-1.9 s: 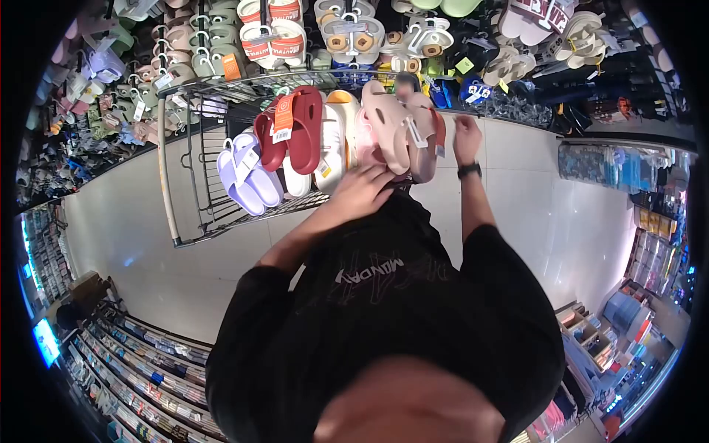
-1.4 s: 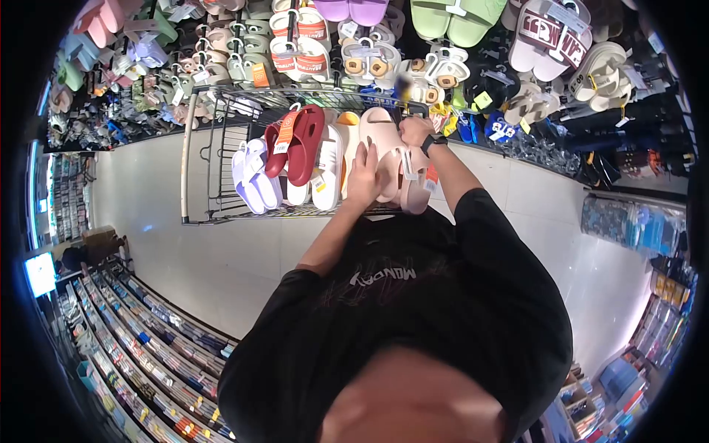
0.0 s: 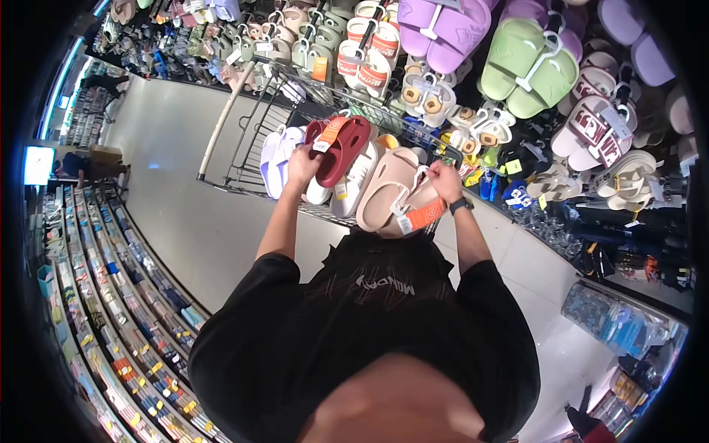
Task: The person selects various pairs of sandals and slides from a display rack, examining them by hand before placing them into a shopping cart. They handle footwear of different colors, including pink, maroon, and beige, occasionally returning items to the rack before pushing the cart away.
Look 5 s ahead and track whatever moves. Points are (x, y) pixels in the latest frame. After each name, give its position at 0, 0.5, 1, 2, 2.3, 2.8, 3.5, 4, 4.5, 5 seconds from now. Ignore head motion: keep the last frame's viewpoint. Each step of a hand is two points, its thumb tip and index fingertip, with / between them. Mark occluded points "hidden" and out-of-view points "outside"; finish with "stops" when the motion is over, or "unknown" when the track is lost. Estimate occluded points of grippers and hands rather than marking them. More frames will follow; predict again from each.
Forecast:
maroon slides with orange tag: (336, 147) (340, 141) (402, 156) (423, 197) (412, 196) (385, 188) (321, 173) (323, 156) (371, 22) (367, 8)
left hand: (319, 156)/(314, 148) (331, 140)/(322, 141) (391, 175)/(383, 158) (357, 332)/(340, 341) outside (96, 320)/(76, 313) (290, 194)/(292, 173) (307, 163)/(297, 158) (357, 25)/(350, 22) (363, 12)/(353, 12)
right hand: (428, 172)/(431, 172) (443, 192)/(445, 187) (450, 122)/(452, 117) (475, 177)/(472, 180) (464, 177)/(460, 179) (433, 185)/(428, 187) (344, 162)/(343, 164) (343, 132)/(344, 130) (431, 243)/(436, 242) (457, 273)/(460, 270)

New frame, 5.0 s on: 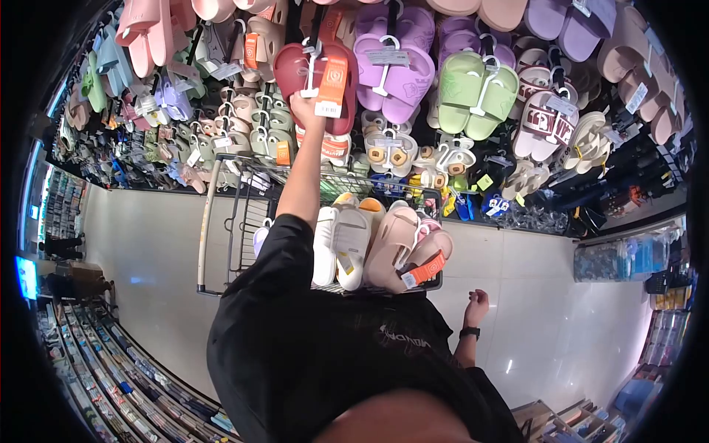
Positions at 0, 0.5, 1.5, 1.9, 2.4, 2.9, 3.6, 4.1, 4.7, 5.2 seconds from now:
maroon slides with orange tag: (317, 83) (320, 87) (353, 80) (348, 68) (340, 79) (323, 78) (324, 104) stops
beige slides with orange tag: (408, 249) (408, 249) (408, 249) (408, 249) (408, 249) (408, 249) (408, 249) (405, 244) (398, 248) (351, 240)
left hand: (318, 90)/(309, 91) (312, 83)/(306, 84) (330, 72)/(331, 62) (329, 72)/(331, 61) (322, 79)/(323, 66) (323, 80)/(317, 79) (308, 231)/(308, 230) (389, 266)/(390, 257) (401, 273)/(394, 256) (354, 266)/(343, 256)
right hand: (474, 295)/(476, 291) (488, 275)/(487, 272) (484, 285)/(482, 283) (487, 292)/(485, 291) (328, 41)/(331, 35) (319, 36)/(322, 33) (419, 213)/(420, 206) (424, 232)/(425, 224) (420, 233)/(422, 231) (368, 220)/(369, 218)

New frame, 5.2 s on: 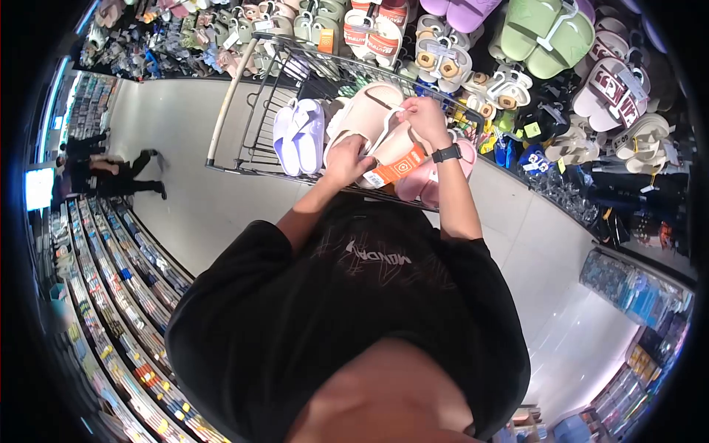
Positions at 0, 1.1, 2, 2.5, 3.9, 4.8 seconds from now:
beige slides with orange tag: (377, 133) (362, 140) (354, 139) (357, 142) (357, 141) (363, 141)
left hand: (371, 159)/(363, 145) (337, 166)/(334, 162) (322, 176)/(323, 172) (317, 177)/(319, 174) (319, 162)/(324, 161) (326, 169)/(328, 156)
right hand: (399, 114)/(401, 112) (367, 128)/(376, 130) (358, 134)/(363, 120) (343, 126)/(352, 123) (377, 147)/(369, 143) (366, 152)/(366, 147)

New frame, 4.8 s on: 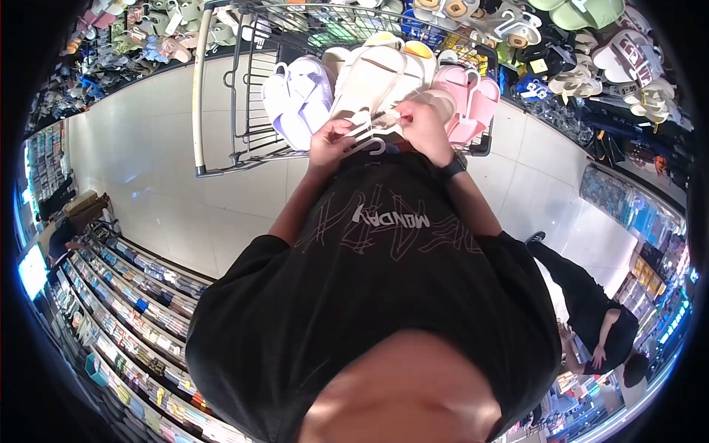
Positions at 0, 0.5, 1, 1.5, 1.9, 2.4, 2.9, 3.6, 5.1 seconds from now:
beige slides with orange tag: (384, 100) (378, 98) (386, 90) (382, 88) (380, 90) (377, 100) (365, 104) outside outside
left hand: (352, 140)/(350, 125) (357, 134)/(357, 127) (366, 116)/(368, 110) (365, 110)/(366, 106) (375, 55)/(373, 47) (401, 65)/(382, 60) (358, 83)/(351, 82) (261, 16)/(264, 12) (208, 45)/(204, 42)
right hand: (404, 116)/(400, 110) (411, 96)/(419, 87) (418, 87)/(422, 83) (405, 84)/(410, 83) (402, 89)/(409, 90) (397, 90)/(401, 90) (399, 76)/(396, 72) outside (394, 15)/(399, 9)

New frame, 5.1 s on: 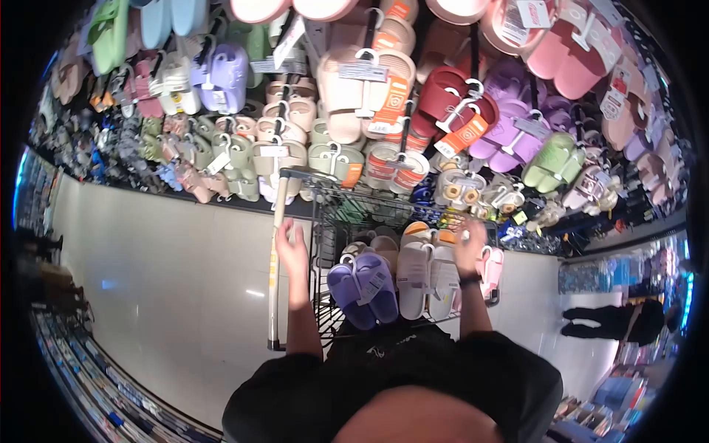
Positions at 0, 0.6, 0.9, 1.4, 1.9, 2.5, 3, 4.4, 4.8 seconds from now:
lavender slides with white tag: (362, 289) (362, 289) (362, 289) (362, 289) (362, 289) (362, 289) (362, 289) (188, 237) (257, 190)
metal wire shopping cart: (382, 261) (376, 253) (373, 253) (354, 257) (307, 254) (258, 252) (237, 253) (221, 241) (221, 241)
left hand: (299, 225)/(293, 219) (295, 291)/(281, 280) (275, 321)/(269, 313) (250, 324)/(243, 316) (190, 306)/(184, 298) (159, 287)/(144, 276) (256, 369)/(256, 369) (174, 247)/(170, 242) (222, 207)/(215, 203)
right hand: (464, 230)/(467, 225) (464, 299)/(473, 295) (484, 300)/(499, 296) (466, 308)/(486, 305) (418, 323)/(434, 319) (361, 317)/(368, 318) (330, 315)/(337, 319) (275, 238)/(281, 234) (237, 158)/(241, 164)

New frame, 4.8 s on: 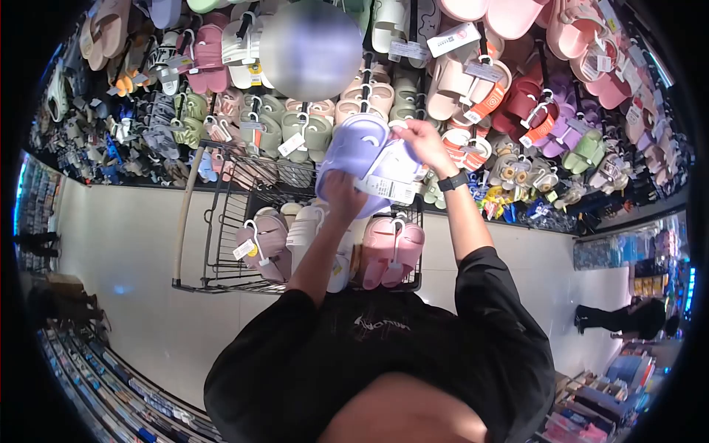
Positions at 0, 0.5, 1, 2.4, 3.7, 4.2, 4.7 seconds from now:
lavender slides with white tag: (369, 166) (397, 108) (405, 60) (405, 69) stops
pink slides: (391, 251) (391, 251) (391, 251) (390, 251) (322, 113) (336, 75) (351, 76)
left hand: (362, 179)/(356, 174) (379, 187)/(372, 173) (332, 280)/(325, 273) (310, 270)/(309, 261) (287, 125)/(283, 115) (291, 72)/(289, 67) (296, 111)/(294, 110)
right hand: (395, 129)/(394, 135) (413, 74)/(413, 83) (434, 35)/(431, 31) (399, 227)/(399, 225) (322, 70)/(321, 74) (336, 30)/(334, 33) (327, 57)/(333, 47)

